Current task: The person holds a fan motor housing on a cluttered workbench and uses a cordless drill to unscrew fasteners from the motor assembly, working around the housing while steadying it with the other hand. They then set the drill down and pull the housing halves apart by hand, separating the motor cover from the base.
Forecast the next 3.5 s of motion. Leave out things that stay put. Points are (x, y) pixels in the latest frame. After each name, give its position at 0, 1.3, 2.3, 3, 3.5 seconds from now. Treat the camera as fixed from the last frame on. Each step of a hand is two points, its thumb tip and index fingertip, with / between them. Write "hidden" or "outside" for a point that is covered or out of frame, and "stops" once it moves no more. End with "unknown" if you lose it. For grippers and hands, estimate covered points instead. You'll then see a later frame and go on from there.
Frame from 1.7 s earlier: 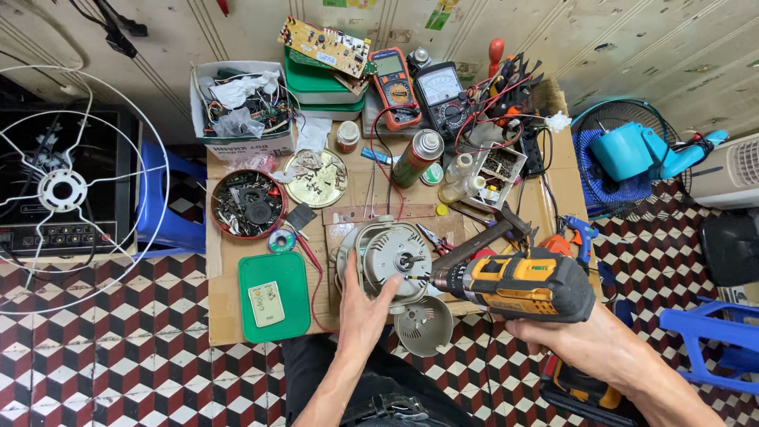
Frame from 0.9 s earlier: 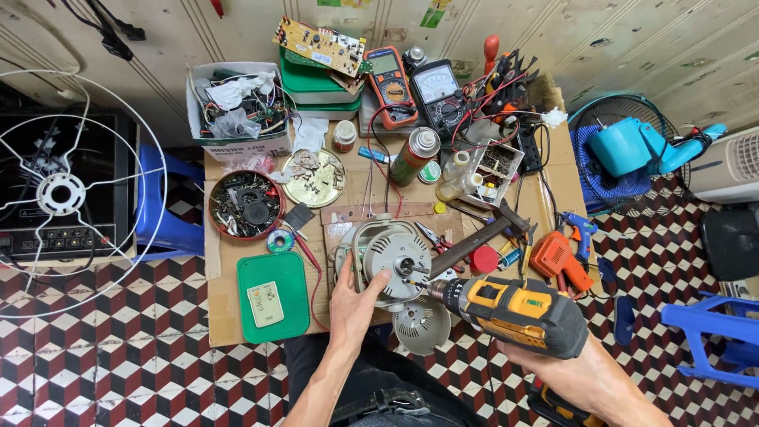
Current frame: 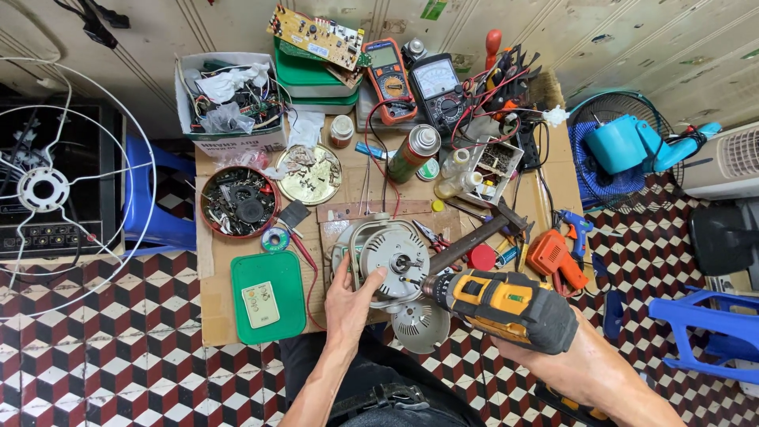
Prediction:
yellow and black cordless drill: (506, 310) (498, 305) (479, 322) (583, 331) (566, 352)
grey fan motor housing: (385, 262) (386, 262) (387, 264) (389, 264) (407, 260)
left hand: (382, 272)/(354, 251) (380, 271)/(353, 253) (383, 274)/(356, 254) (379, 272)/(346, 256) (425, 272)/(440, 243)
right hand: (488, 343)/(483, 310) (485, 345)/(478, 303) (492, 343)/(484, 287) (549, 355)/(550, 330) (530, 369)/(532, 338)

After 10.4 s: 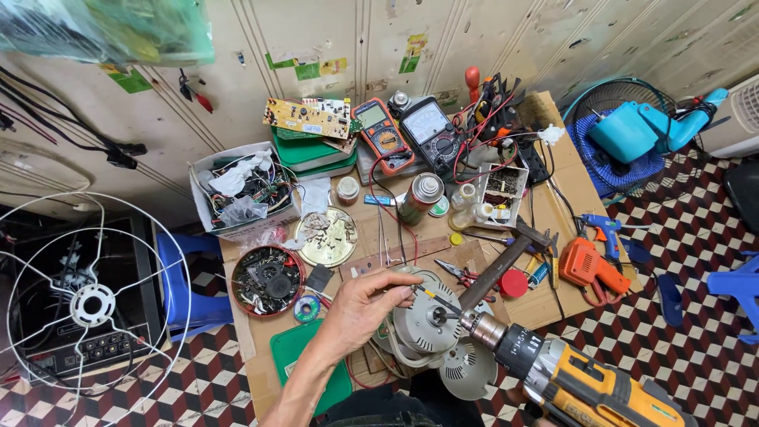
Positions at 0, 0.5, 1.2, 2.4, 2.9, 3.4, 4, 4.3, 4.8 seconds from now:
yellow and black cordless drill: hidden (590, 385) (618, 381) (553, 324) (535, 322) (525, 321) (531, 316) (539, 320) (539, 321)
left hand: (405, 292)/(419, 281) (401, 290)/(415, 280) (416, 296)/(430, 289) (410, 304)/(432, 300) (411, 303)/(428, 271) (385, 284)/(382, 279) (401, 319)/(405, 302) (403, 323)/(405, 296) (404, 326)/(405, 292)

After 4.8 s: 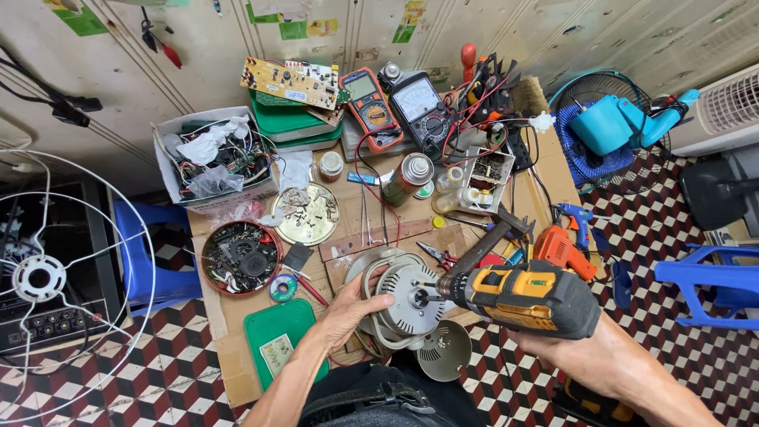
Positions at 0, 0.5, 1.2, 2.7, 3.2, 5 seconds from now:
yellow and black cordless drill: (529, 299) (533, 299) (529, 300) (511, 271) (504, 283) hidden
left hand: (391, 301)/(390, 267) (391, 302)/(390, 269) (392, 308)/(389, 272) (400, 298)/(389, 273) (398, 298)/(390, 269) (410, 307)/(375, 252)
right hand: (510, 339)/(501, 301) (514, 339)/(508, 298) (512, 340)/(500, 300) (507, 314)/(490, 280) (516, 323)/(504, 297) unknown

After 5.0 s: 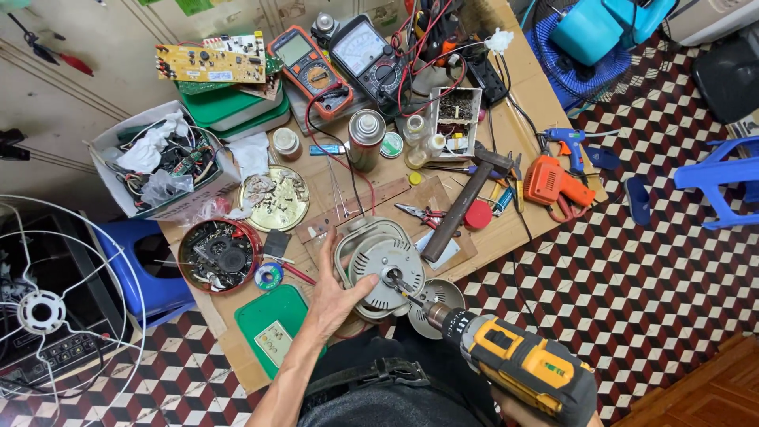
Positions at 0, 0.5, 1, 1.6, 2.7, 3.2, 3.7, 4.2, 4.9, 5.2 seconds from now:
yellow and black cordless drill: hidden hidden hidden (508, 364) (518, 319) (511, 315) (484, 278) (482, 263) (492, 270) (486, 266)
grey fan motor housing: (379, 269) (378, 271) (376, 274) (377, 272) (372, 274) (368, 278) (367, 278) (367, 280) (374, 277) (367, 277)
left hand: (378, 281)/(337, 230) (384, 271)/(329, 234) (378, 266)/(328, 238) (379, 266)/(327, 239) (391, 321)/(367, 239) (389, 319)/(364, 243) (388, 321)/(363, 243) (388, 324)/(364, 244) (366, 274)/(341, 250) (362, 280)/(350, 246)

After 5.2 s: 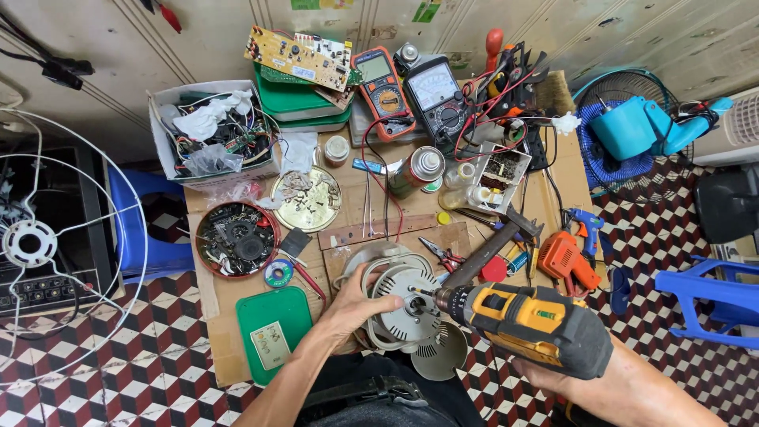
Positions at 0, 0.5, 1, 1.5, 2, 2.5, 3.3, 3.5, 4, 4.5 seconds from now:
yellow and black cordless drill: (534, 326) (537, 318) (547, 324) (546, 327) (542, 317) (521, 350) (540, 301) (544, 300) (544, 303) (546, 296)
left hand: (400, 304)/(386, 265) (400, 285)/(401, 273) (397, 298)/(399, 276) (395, 301)/(396, 273) (394, 302)/(398, 274) (397, 304)/(403, 275) (399, 308)/(401, 277) (400, 308)/(402, 278) (399, 307)/(402, 278) (403, 304)/(396, 274)
right hand: (521, 379)/(507, 328) (525, 371)/(510, 325) (536, 373)/(521, 322) (530, 374)/(519, 319) (524, 363)/(511, 312) (531, 357)/(515, 317) (524, 347)/(514, 309) (527, 351)/(518, 314) (518, 354)/(514, 323) (514, 339)/(522, 324)

